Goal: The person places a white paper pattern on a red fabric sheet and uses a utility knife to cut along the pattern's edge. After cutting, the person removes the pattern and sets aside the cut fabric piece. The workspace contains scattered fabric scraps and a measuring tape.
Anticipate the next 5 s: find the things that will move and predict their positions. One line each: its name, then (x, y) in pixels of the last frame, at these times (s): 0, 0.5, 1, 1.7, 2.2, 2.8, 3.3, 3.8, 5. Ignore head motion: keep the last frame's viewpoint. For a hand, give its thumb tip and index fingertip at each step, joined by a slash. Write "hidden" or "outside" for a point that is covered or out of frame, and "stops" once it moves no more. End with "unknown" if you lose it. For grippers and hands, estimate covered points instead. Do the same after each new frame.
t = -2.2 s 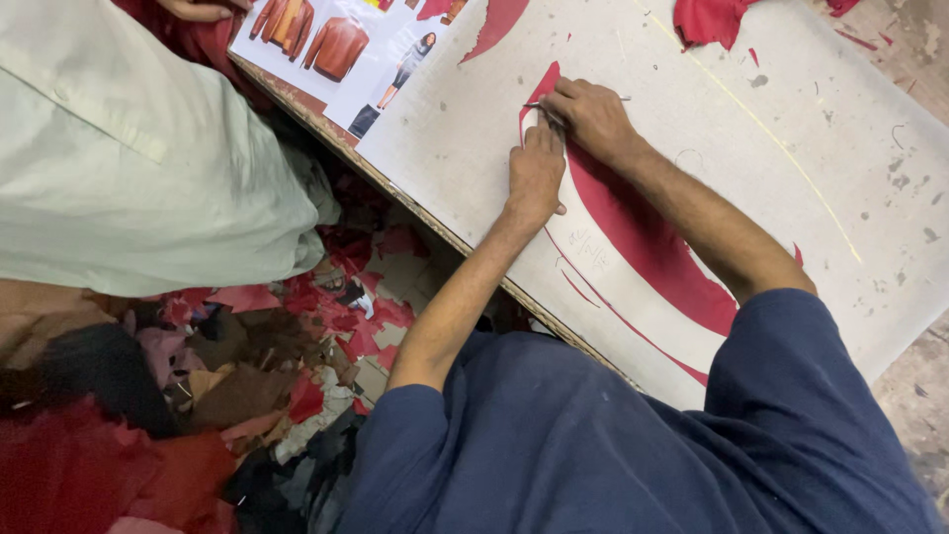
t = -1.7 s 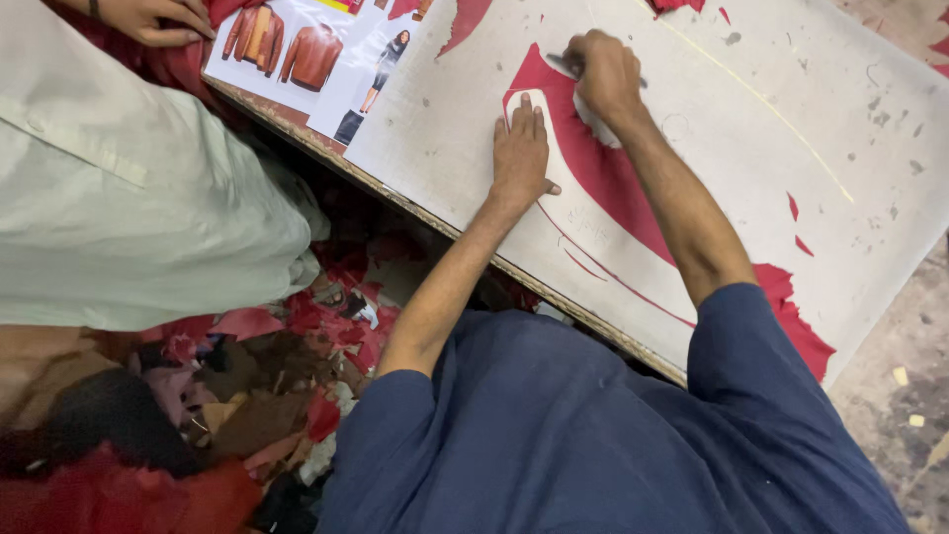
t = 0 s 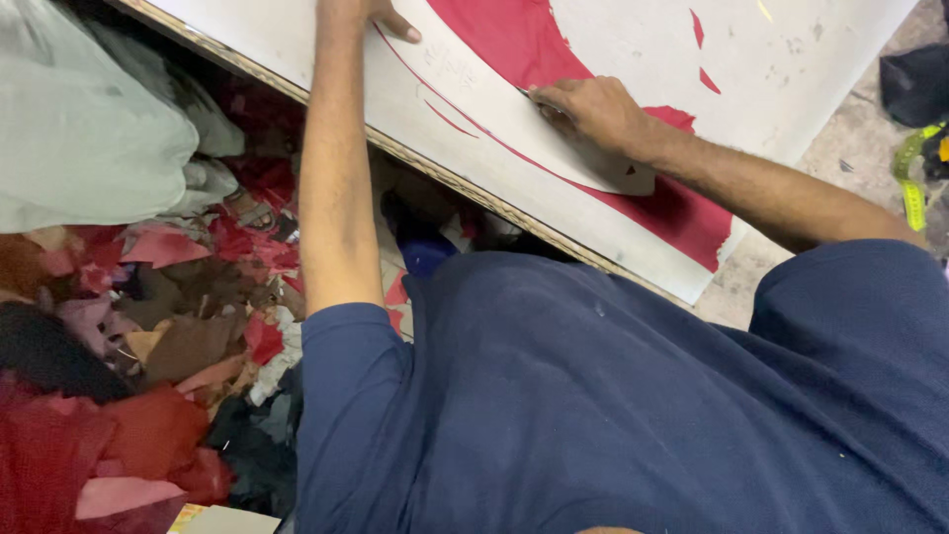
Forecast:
blue utility knife: (538, 98) (641, 137) (669, 128) (582, 184) (576, 184) (683, 198) (654, 162) (651, 240) (629, 170)
curved white paper pattern with blue printed back: (463, 82) (463, 82) (463, 82) (463, 82) (463, 82) (463, 82) (463, 82) (463, 82) (450, 65)
right hand: (548, 114)/(535, 93) (674, 154)/(638, 133) (701, 143)/(689, 134) (599, 194)/(588, 179) (603, 201)/(582, 181) (702, 216)/(682, 197) (650, 173)/(660, 153) (657, 250)/(655, 230) (607, 185)/(632, 173)

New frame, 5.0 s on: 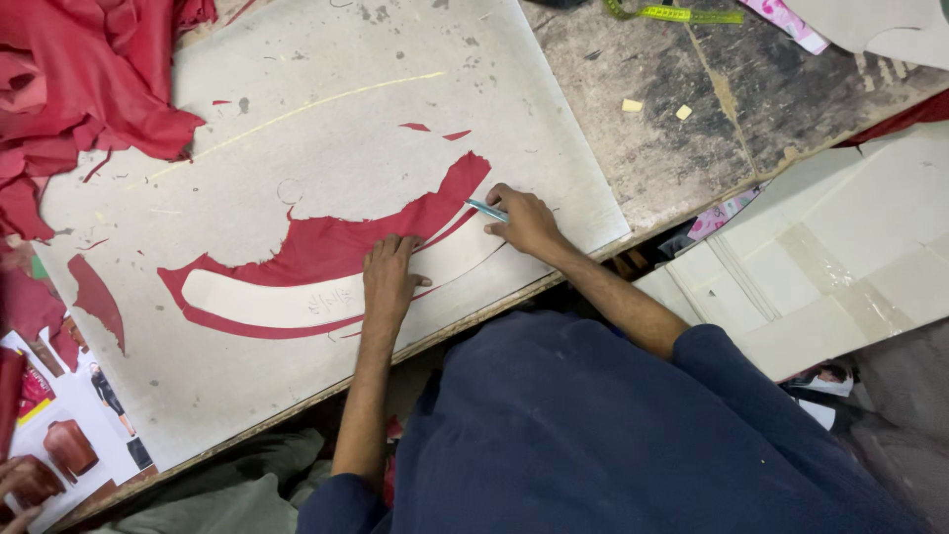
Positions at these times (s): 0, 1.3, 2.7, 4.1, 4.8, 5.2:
blue utility knife: (488, 209) (803, 42) hidden (649, 85) stops
curved white paper pattern with blue printed back: (329, 301) (614, 52) (629, 38) stops
smooth curved red fabric strip: (319, 328) (651, 21) (660, 14) stops
long ragged red fabric piece: (338, 248) (338, 248) (437, 158) (464, 187) (461, 193) (458, 193)
yellow measuring tape: (667, 13) (667, 13) outside outside stops
left hand: (429, 281)/(419, 241) (452, 135)/(444, 114) (505, 139)/(503, 130) (552, 166)/(552, 156) stops
right hand: (488, 232)/(493, 208) (789, 69)/(791, 47) (578, 84)/(545, 60) outside unknown

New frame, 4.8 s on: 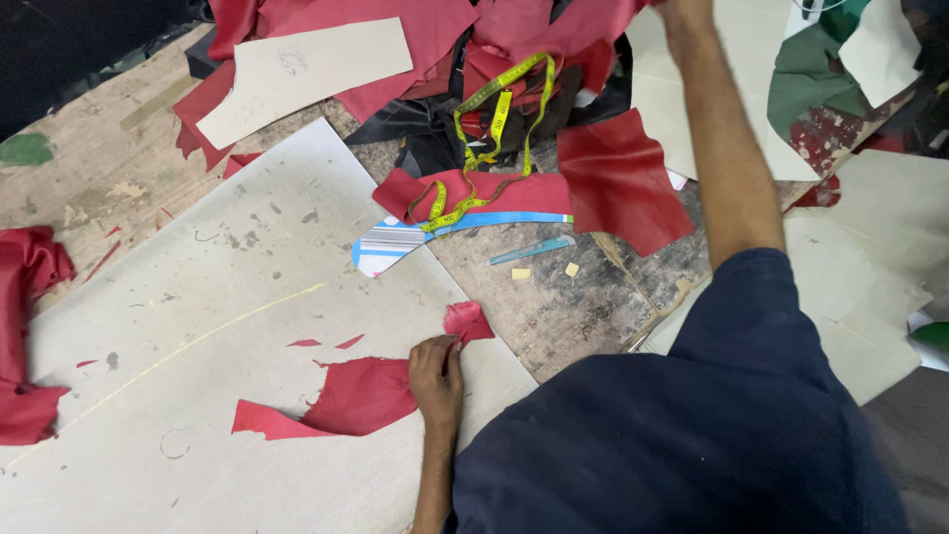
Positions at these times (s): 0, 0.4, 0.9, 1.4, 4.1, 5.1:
long ragged red fabric piece: (368, 395) (365, 396) (362, 399) (367, 397) (415, 365) (415, 365)
rectangular red fabric panel: (623, 181) (623, 181) (623, 181) (623, 181) (681, 67) hidden
tapered red fabric panel: hidden hidden (617, 163) (616, 160) (397, 26) (415, 484)
left hand: (455, 347)/(453, 339) (456, 346)/(453, 339) (454, 349)/(453, 341) (452, 346)/(448, 341) outside (411, 490)/(441, 437)

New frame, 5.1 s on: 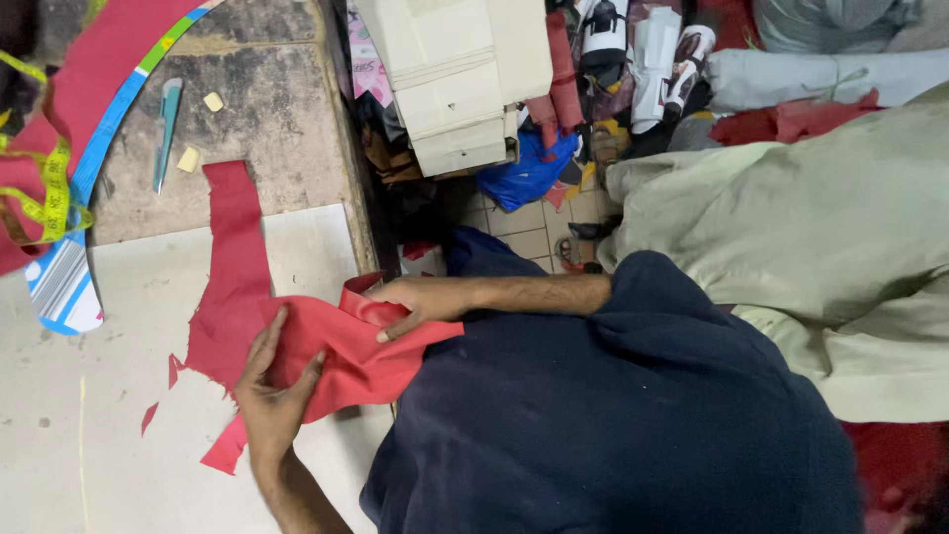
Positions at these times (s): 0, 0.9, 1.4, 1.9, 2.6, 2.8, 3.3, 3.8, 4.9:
long ragged red fabric piece: (230, 304) (229, 295) (243, 304) (248, 298) (239, 303) (281, 313) (275, 380) hidden hidden
tapered red fabric panel: (348, 353) (138, 9) hidden hidden hidden hidden hidden hidden hidden
left hand: (324, 359)/(286, 311) (258, 310)/(211, 315) (281, 314)/(248, 330) (277, 349)/(242, 386) (273, 383)/(272, 390) (310, 380)/(313, 386) (362, 441)/(345, 461) outside outside
right hand: (386, 337)/(365, 319) outside unknown

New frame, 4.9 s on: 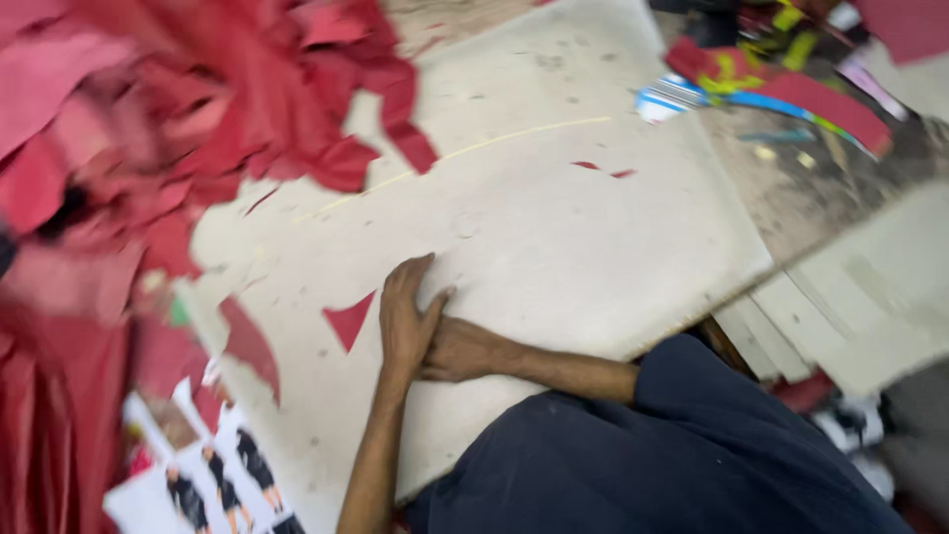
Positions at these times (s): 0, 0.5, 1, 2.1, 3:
small triangular red fabric scrap: (350, 319) hidden hidden (490, 59) outside
left hand: (445, 295)/(427, 259) (345, 294)/(331, 271) (338, 319)/(335, 313) (479, 105)/(438, 96) (649, 223)/(647, 217)
right hand: (413, 377)/(400, 356) (571, 308)/(577, 261) (620, 276)/(640, 241) (660, 281)/(652, 247) outside

